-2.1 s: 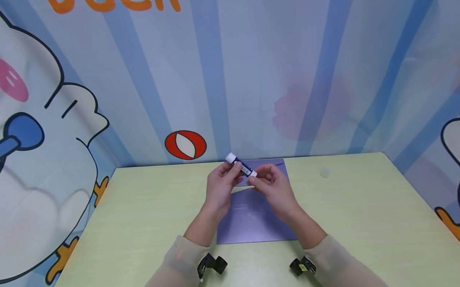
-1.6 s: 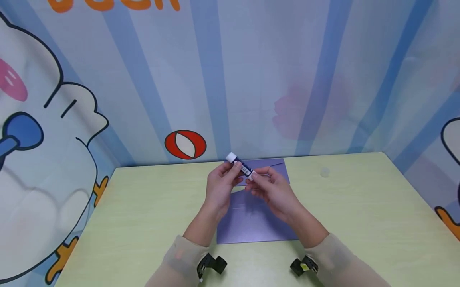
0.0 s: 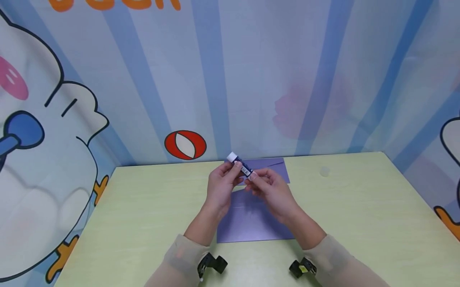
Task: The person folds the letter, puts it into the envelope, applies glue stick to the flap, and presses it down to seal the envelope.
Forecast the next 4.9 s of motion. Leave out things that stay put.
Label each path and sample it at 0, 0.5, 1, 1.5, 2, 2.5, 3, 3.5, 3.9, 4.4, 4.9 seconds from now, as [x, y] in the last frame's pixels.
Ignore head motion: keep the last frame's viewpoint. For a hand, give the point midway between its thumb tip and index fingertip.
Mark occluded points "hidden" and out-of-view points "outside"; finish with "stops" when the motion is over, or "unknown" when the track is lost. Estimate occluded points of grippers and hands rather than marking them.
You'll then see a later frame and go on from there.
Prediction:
glue stick: [242, 166] [242, 166] [242, 166] [239, 165] [234, 167] [227, 169] [226, 179] [229, 185] [229, 185] [230, 187] [233, 188]
clear glue stick cap: [324, 171] [324, 171] [324, 171] [324, 171] [324, 171] [322, 170] [321, 170] [320, 170] [307, 169] [289, 168] [263, 181]
left hand: [240, 160] [239, 160] [239, 160] [237, 159] [234, 160] [229, 165] [233, 174] [235, 179] [235, 181] [236, 182] [239, 185]
right hand: [249, 172] [250, 170] [249, 173] [249, 172] [276, 162] [304, 156] [311, 163] [312, 168] [306, 164] [283, 166] [260, 178]

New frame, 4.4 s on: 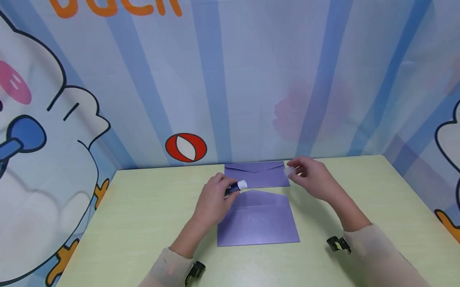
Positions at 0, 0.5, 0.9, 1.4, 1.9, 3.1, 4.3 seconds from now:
glue stick: [231, 190] [234, 191] [236, 192] [237, 191] [239, 192] [240, 193] [239, 187]
clear glue stick cap: [290, 171] [264, 184] [257, 186] [255, 187] [251, 190] [252, 190] [240, 176]
left hand: [237, 185] [240, 188] [241, 189] [241, 190] [243, 190] [244, 192] [241, 184]
right hand: [284, 169] [261, 181] [256, 185] [253, 186] stops

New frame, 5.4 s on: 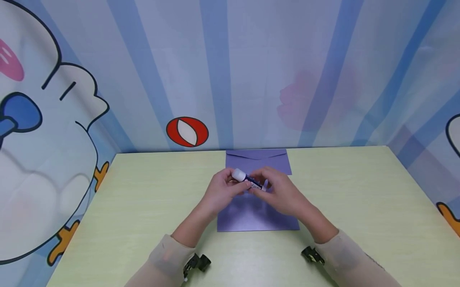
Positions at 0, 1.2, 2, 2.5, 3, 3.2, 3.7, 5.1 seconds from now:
glue stick: [249, 181] [318, 164] [338, 168] stops
clear glue stick cap: [237, 174] [307, 156] [328, 163] stops
left hand: [246, 178] [233, 173] [232, 178] [232, 179] [232, 179] [232, 179] [232, 179] [224, 183]
right hand: [247, 181] [308, 164] [328, 168] [327, 170] [327, 171] [326, 171] [326, 165] [275, 180]

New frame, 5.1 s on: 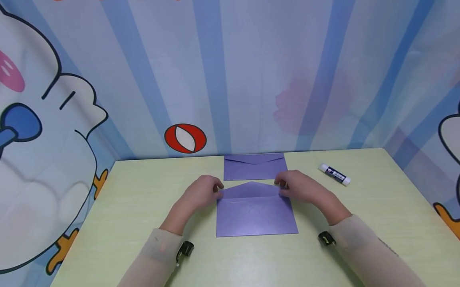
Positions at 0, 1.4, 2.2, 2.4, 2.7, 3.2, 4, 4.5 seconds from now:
left hand: [222, 188] [221, 193] [224, 207] [228, 205] [238, 202] [239, 203] [256, 202] [253, 207]
right hand: [273, 185] [276, 189] [271, 199] [264, 200] [254, 203] [264, 201] [273, 200] [273, 200]

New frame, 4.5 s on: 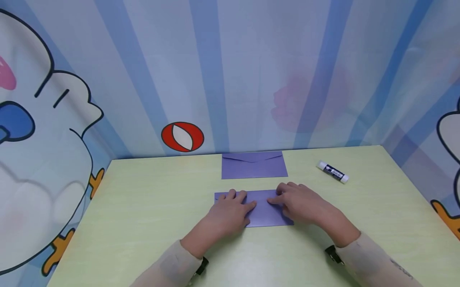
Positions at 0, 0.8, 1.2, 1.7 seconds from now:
left hand: [251, 205] [227, 209] [226, 206] unknown

